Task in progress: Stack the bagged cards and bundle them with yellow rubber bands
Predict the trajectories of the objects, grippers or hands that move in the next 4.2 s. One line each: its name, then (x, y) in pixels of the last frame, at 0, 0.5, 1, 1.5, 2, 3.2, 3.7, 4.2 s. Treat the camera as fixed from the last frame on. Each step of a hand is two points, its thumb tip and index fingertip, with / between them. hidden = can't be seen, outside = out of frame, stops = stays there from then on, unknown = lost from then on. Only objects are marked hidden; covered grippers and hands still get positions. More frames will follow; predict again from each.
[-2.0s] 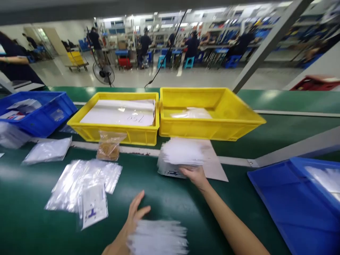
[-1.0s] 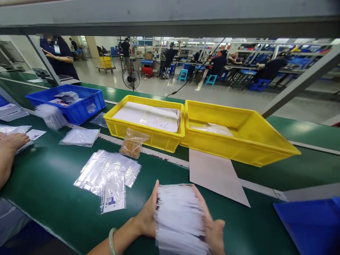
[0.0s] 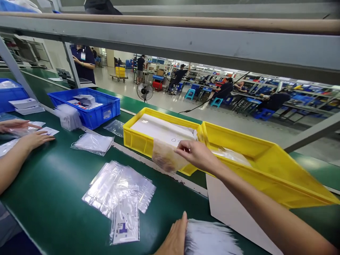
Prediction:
stack of bagged cards: (211, 239) outside outside outside outside outside outside outside
clear bag of rubber bands: (167, 157) (175, 194) (176, 194) (178, 195) (177, 196) (175, 197) hidden hidden
left hand: outside/(185, 215) outside/(176, 212) outside/(188, 214) outside/(193, 217) outside/(199, 225) outside/(191, 221) outside/(195, 236) outside/(197, 239)
right hand: (173, 153)/(177, 158) (187, 219)/(197, 215) (192, 216)/(192, 215) (194, 224)/(194, 217) (193, 219)/(197, 221) (192, 222)/(189, 228) unknown

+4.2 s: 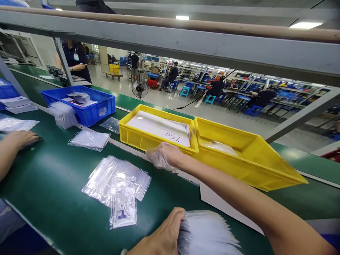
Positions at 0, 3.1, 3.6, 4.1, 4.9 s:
stack of bagged cards: (207, 234) (198, 234) (201, 235) (205, 238) (204, 241)
yellow rubber band: hidden hidden hidden outside (250, 219)
left hand: outside/(190, 217) (187, 227)/(177, 195) (197, 243)/(178, 194) (202, 248)/(179, 193) (199, 250)/(177, 197)

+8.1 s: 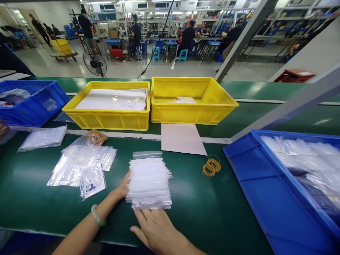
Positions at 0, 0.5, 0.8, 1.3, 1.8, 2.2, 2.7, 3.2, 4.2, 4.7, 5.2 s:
stack of bagged cards: (149, 182) (143, 182) (139, 183) (149, 179) (149, 177) (145, 177) stops
yellow rubber band: hidden hidden hidden hidden (215, 156) (224, 155) (213, 163) (235, 155) (128, 201) (120, 201) (154, 198)

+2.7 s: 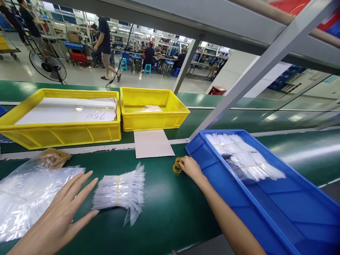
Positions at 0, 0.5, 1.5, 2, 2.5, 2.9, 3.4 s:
stack of bagged cards: (120, 193) (120, 193) (120, 193) (120, 193) (122, 194) (126, 195) (126, 193)
yellow rubber band: (117, 191) (117, 191) (117, 191) (117, 191) (120, 193) (125, 195) (125, 195)
yellow rubber band: (180, 162) (192, 153) (98, 231) (90, 234) (132, 214) (127, 174) (120, 170)
left hand: (94, 208)/(98, 181) (90, 208)/(96, 179) (63, 230)/(67, 238) (66, 241)/(90, 191) (102, 214)/(113, 178) (108, 214)/(114, 185) (111, 216)/(115, 185)
right hand: (178, 162)/(181, 164) (194, 152)/(193, 155) (129, 208)/(130, 201) outside (155, 215)/(148, 224) (147, 168)/(145, 157) (134, 152)/(127, 152)

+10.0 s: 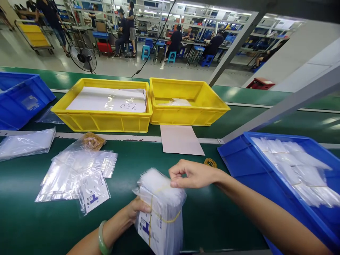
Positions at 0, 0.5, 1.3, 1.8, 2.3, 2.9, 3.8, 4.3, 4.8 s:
stack of bagged cards: (159, 211) (142, 179) (155, 210) (153, 207) (154, 196) (161, 209) hidden hidden (154, 203)
yellow rubber band: (171, 220) (143, 173) (159, 205) (157, 205) (152, 191) (157, 188) (207, 162) (217, 191) (217, 191)
yellow rubber band: (157, 195) (172, 202) (204, 219) (194, 208) (182, 181) (186, 179) (207, 162) (212, 177) (212, 177)
left hand: (149, 212)/(163, 202) (129, 181)/(142, 176) (143, 209)/(163, 198) (145, 217)/(158, 200) (149, 217)/(159, 196) (155, 230)/(167, 203) unknown
right hand: (170, 185)/(182, 184) (211, 233)/(234, 229) (180, 202)/(186, 203) (167, 191)/(175, 193) (166, 171)/(173, 172) (165, 170)/(180, 172) (198, 167)/(211, 175) (193, 190)/(183, 179) (183, 200)/(172, 190)

